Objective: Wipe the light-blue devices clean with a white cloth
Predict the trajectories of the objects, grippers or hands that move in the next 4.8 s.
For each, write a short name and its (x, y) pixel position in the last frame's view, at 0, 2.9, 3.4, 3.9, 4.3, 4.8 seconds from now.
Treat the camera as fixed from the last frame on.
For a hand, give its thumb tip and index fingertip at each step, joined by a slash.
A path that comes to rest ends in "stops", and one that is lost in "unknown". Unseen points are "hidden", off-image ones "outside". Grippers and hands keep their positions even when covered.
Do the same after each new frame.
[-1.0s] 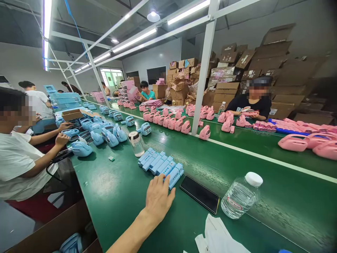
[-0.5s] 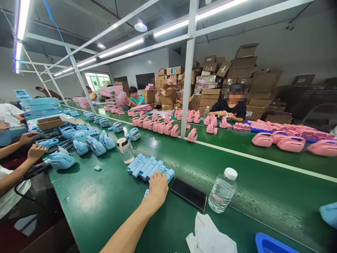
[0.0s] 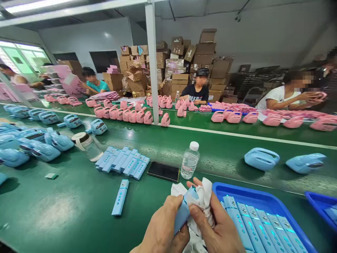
white cloth: (199, 207) (250, 151) (246, 185) (181, 205) (185, 205) (182, 196)
light-blue speaker with handle: (262, 159) (252, 157) (240, 216) (152, 207) (138, 213) (138, 213)
right hand: (195, 201)/(193, 185) (253, 152)/(256, 151) (248, 188)/(255, 203) (167, 186)/(173, 192) (174, 181)/(174, 185) (185, 177)/(176, 180)

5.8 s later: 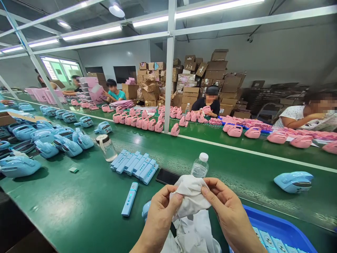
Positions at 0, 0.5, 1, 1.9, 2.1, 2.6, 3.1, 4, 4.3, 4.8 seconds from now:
white cloth: (191, 200) (190, 195) (183, 199) (180, 197) (181, 197) (179, 194) (180, 196) (194, 229) (186, 225) (187, 214)
clear plastic bottle with white cap: (200, 167) (200, 167) (200, 167) (211, 181) (217, 183) (221, 185) (215, 181) (212, 182) stops
light-blue speaker with handle: (147, 211) (147, 211) (147, 211) (147, 211) (147, 211) (147, 211) (147, 211) (147, 211) (156, 206) (166, 205)
left hand: (183, 191)/(186, 195) (177, 189)/(187, 190) (182, 194)/(181, 187) (181, 200)/(181, 184) (182, 200)/(183, 185) (180, 197)/(179, 182) (182, 193)/(178, 179) (169, 237)/(155, 203) (159, 220)/(154, 201) (167, 212)/(157, 198)
right hand: (201, 187)/(198, 181) (198, 209)/(190, 204) (192, 198)/(194, 196) (210, 186)/(196, 169) (217, 188)/(197, 172) (221, 190)/(202, 175) (209, 185)/(217, 166) (203, 221)/(202, 212) (189, 199)/(188, 195) (191, 207)/(183, 200)

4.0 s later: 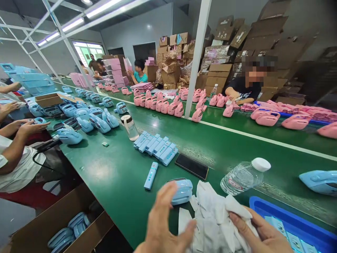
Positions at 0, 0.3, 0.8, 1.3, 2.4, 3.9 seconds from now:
white cloth: (216, 218) (208, 213) (212, 203) (218, 213) (241, 205) (226, 195)
light-blue speaker with handle: (180, 191) (180, 190) (194, 193) (196, 180) (228, 221) (206, 190)
left hand: (191, 219)/(176, 186) (179, 201)/(174, 182) (190, 197)/(178, 181) (178, 182)/(177, 168) (189, 222)/(205, 176) (212, 198)/(198, 178)
right hand: (229, 213)/(225, 204) (213, 189)/(212, 184) (217, 198)/(208, 188) (224, 201)/(216, 190) (246, 201)/(225, 186) (228, 207)/(222, 194)

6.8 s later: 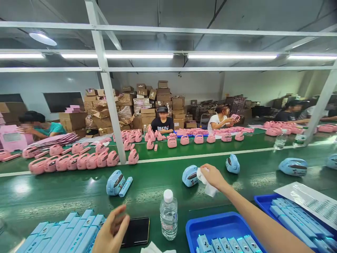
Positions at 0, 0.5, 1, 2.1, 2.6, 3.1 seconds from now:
white cloth: (207, 183) (201, 209) outside hidden hidden outside
light-blue speaker with handle: (191, 176) (182, 205) outside outside outside outside
left hand: (129, 217)/(126, 210) outside/(98, 242) outside outside unknown

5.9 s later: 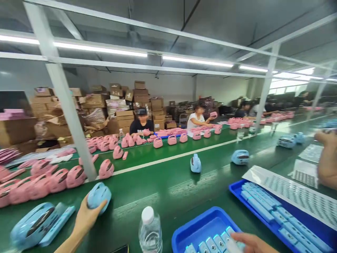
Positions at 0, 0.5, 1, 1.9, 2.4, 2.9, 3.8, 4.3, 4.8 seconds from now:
white cloth: hidden (197, 170) (233, 212) outside hidden outside outside outside outside
light-blue speaker with handle: (99, 197) (85, 205) stops
light-blue speaker with handle: (196, 164) (194, 164) (210, 208) hidden outside hidden hidden hidden hidden

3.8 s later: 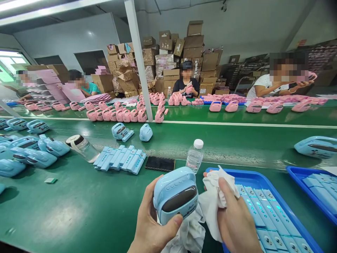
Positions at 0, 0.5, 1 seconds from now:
white cloth: (215, 197) (205, 189) (194, 182)
light-blue speaker with handle: (176, 196) (174, 192) (170, 185)
left hand: (181, 214)/(164, 179) (180, 218)/(164, 186) (153, 203)/(143, 170)

